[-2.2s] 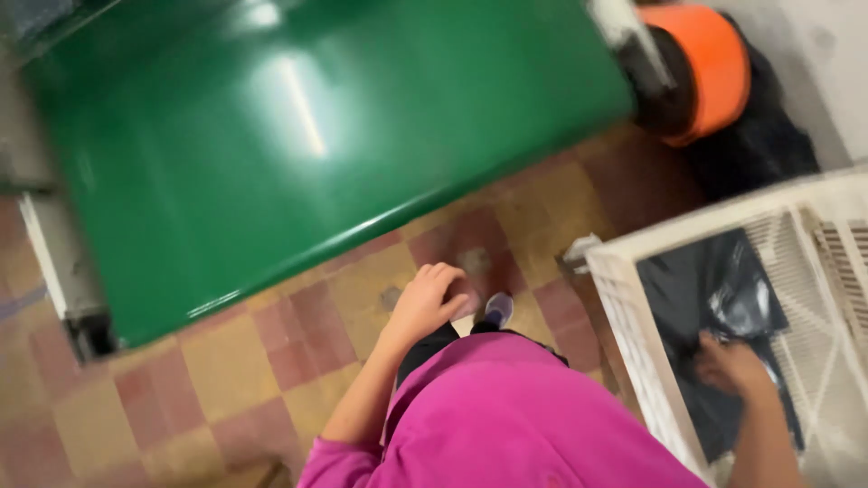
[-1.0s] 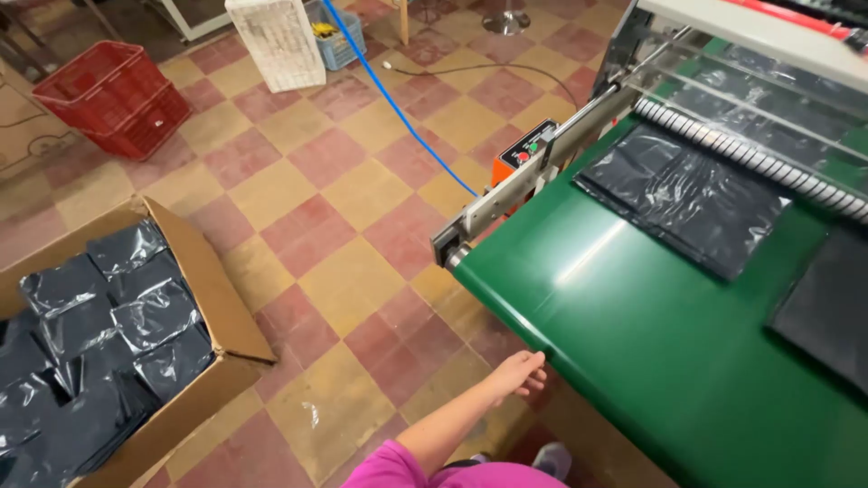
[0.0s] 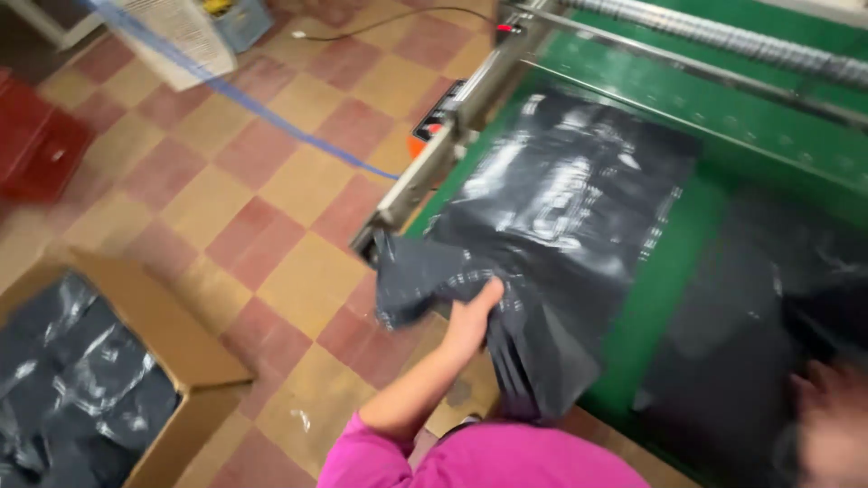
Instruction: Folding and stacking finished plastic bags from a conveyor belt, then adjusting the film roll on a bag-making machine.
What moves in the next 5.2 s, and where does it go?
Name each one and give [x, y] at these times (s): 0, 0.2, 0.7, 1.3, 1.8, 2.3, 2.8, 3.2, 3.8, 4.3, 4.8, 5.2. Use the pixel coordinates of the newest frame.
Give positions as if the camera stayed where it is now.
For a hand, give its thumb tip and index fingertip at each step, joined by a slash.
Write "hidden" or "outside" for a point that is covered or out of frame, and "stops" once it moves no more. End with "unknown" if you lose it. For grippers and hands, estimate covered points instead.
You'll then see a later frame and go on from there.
glossy black plastic bag stack: [542, 244] [610, 190] [596, 178] [549, 209] [559, 209] [551, 220] [534, 262] [530, 264] [534, 262] [551, 290] [542, 282] [542, 282]
matte black plastic bag stack: [753, 339] [768, 378] [768, 378] [768, 378] [768, 378] [768, 378] [768, 378] [768, 378] [768, 378] [768, 378] [768, 378] [770, 387]
left hand: [497, 282]/[499, 272] [603, 139]/[602, 134] [455, 207]/[436, 202] [417, 259]/[412, 256] [462, 238]/[450, 221] [553, 224]/[552, 204] [448, 184]/[467, 197] [527, 236]/[523, 203] [439, 299]/[442, 287] [504, 254]/[492, 259] [643, 307]/[642, 283] [705, 337]/[698, 301]
right hand: outside/[819, 367] [706, 326]/[656, 302] [608, 289]/[600, 290] [612, 314]/[613, 322] [658, 232]/[672, 227] [630, 177]/[643, 164] [607, 319]/[598, 307] [521, 241]/[533, 217] [476, 312]/[493, 273] [577, 334]/[559, 327] outside outside

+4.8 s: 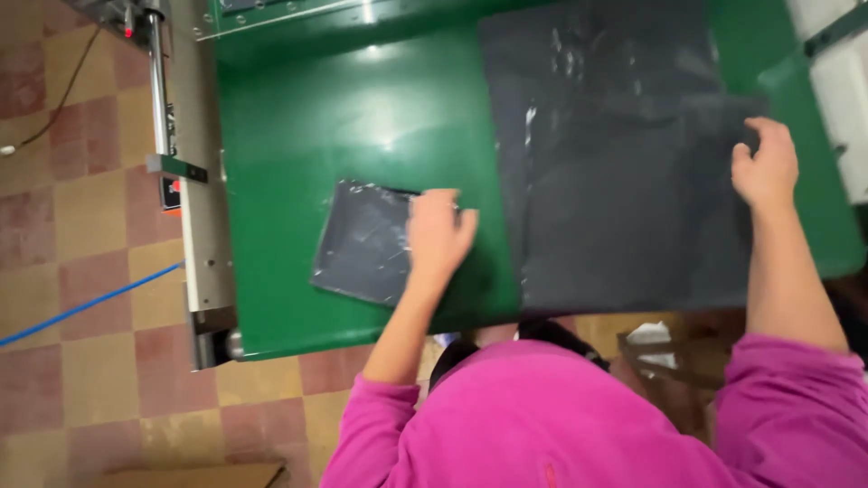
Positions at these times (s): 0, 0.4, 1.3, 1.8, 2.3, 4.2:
matte black plastic bag stack: [624, 169] [620, 172] [609, 139] [619, 166] [637, 182] [589, 201]
left hand: [467, 214]/[451, 194] [540, 186]/[514, 159] [532, 147]/[515, 123] [489, 106]/[536, 116] [567, 216]/[541, 184] [506, 246]/[498, 229]
right hand: [737, 148]/[742, 131] [730, 131]/[743, 111] [663, 14]/outside [718, 76]/[725, 75] [718, 241]/[711, 226] [608, 229]/[606, 213]

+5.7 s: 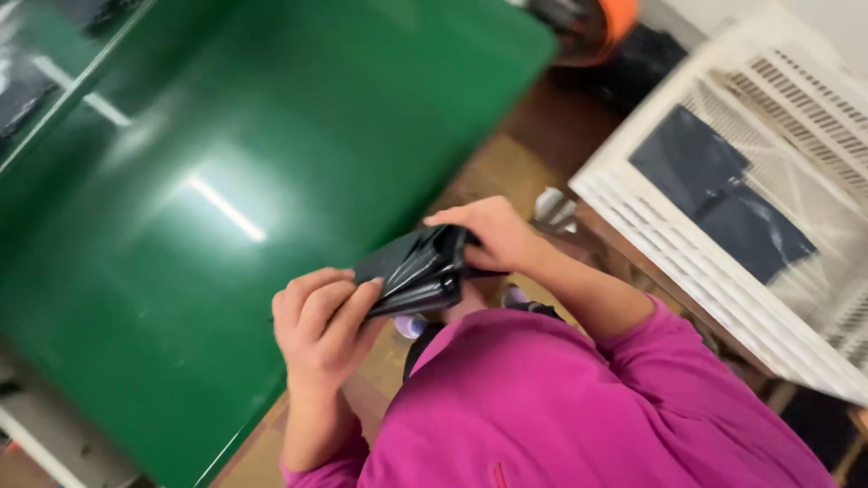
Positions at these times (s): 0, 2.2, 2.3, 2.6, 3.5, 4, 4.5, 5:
glossy black plastic bag stack: hidden [106, 324] [88, 283] [104, 238] [142, 261] [145, 265] [126, 277] [171, 299]
left hand: [376, 300]/[373, 282] [164, 415]/[173, 391] [87, 354]/[106, 331] outside [111, 416]/[112, 429] [87, 358]/[35, 373] [18, 322]/[63, 281] [34, 367]/[19, 372]

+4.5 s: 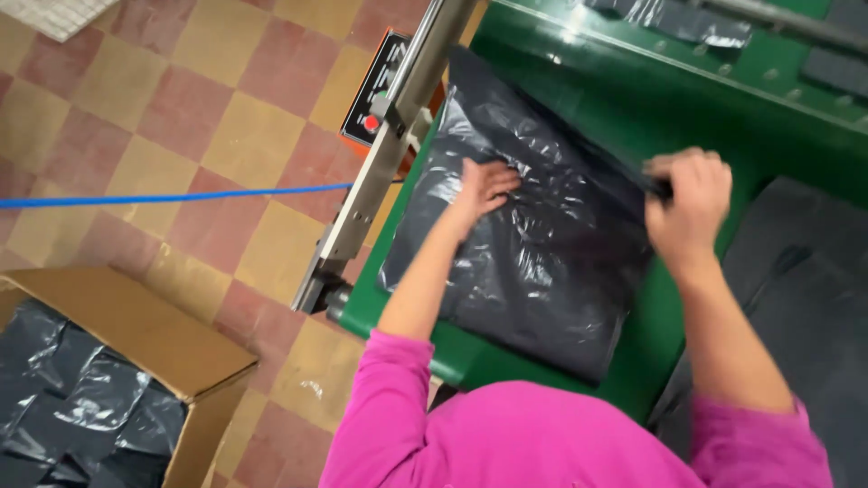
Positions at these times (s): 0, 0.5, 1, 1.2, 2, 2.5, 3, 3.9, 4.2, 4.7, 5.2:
glossy black plastic bag stack: [529, 224] [518, 275] [501, 284] [505, 276] [539, 313] [523, 307] stops
matte black plastic bag stack: [793, 312] [793, 312] [793, 312] [793, 312] [793, 312] [712, 356] [701, 319] [701, 376] [713, 387] [726, 427] [752, 416]
left hand: [471, 163]/[509, 167] [430, 185]/[419, 167] [424, 310]/[414, 255] [400, 311]/[402, 290] [501, 288]/[483, 278] [757, 346]/[745, 310] [741, 280]/[723, 275] [677, 273]/[691, 293] [722, 462]/[735, 417] outside/[794, 472] [843, 426]/[818, 397]
right hand: [649, 187]/[652, 177] [549, 358]/[550, 329] [568, 296]/[616, 270] [484, 326]/[510, 284] [670, 411]/[655, 396] outside outside outside outside outside outside

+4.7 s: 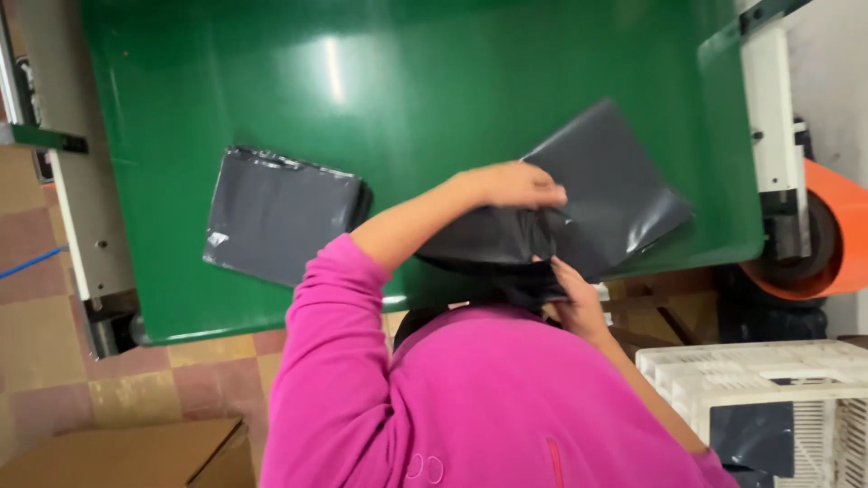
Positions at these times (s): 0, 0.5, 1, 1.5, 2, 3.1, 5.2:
glossy black plastic bag stack: [282, 217] [282, 217] [282, 217] [295, 227] [321, 300] outside hidden
matte black plastic bag stack: [583, 210] [601, 187] [503, 146] [350, 174] [359, 244] [685, 487] hidden
left hand: [559, 199]/[546, 206] [556, 144]/[534, 134] [315, 231]/[297, 219] [231, 209]/[193, 201] [264, 323]/[259, 302] outside/[728, 479] [227, 357]/[264, 320]
right hand: [545, 287]/[544, 273] [634, 233]/[609, 227] [507, 194]/[520, 185] [315, 240]/[341, 201] [375, 288]/[343, 245] [716, 465]/[719, 461] unknown

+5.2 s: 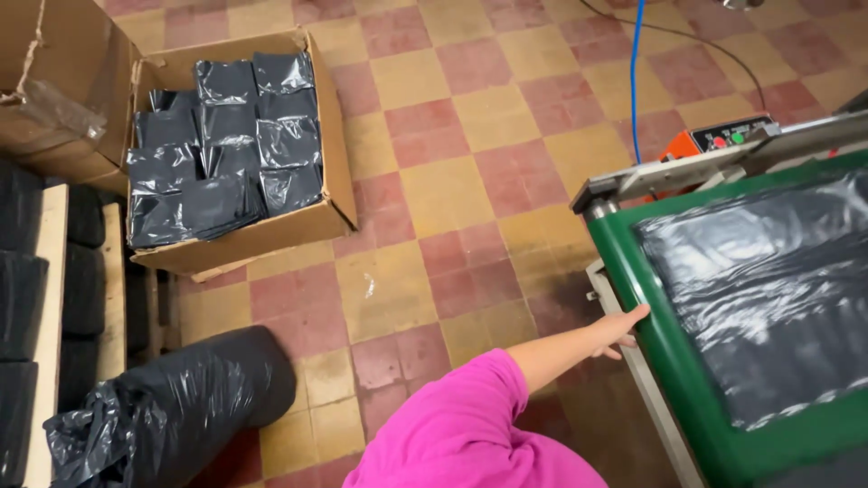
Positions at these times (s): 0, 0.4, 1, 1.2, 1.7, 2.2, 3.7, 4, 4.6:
glossy black plastic bag stack: [766, 291] [790, 306] [858, 289] [856, 292] [814, 290] [800, 299] [753, 313] [731, 323] [755, 367]
matte black plastic bag stack: [830, 472] outside outside stops
left hand: [649, 305]/[647, 320] [624, 303]/[627, 302] outside [774, 226]/[770, 199] [692, 218]/[682, 215] [717, 246]/[718, 207] [681, 262]/[706, 247] [671, 313]/[666, 307] [778, 314]/[755, 294]

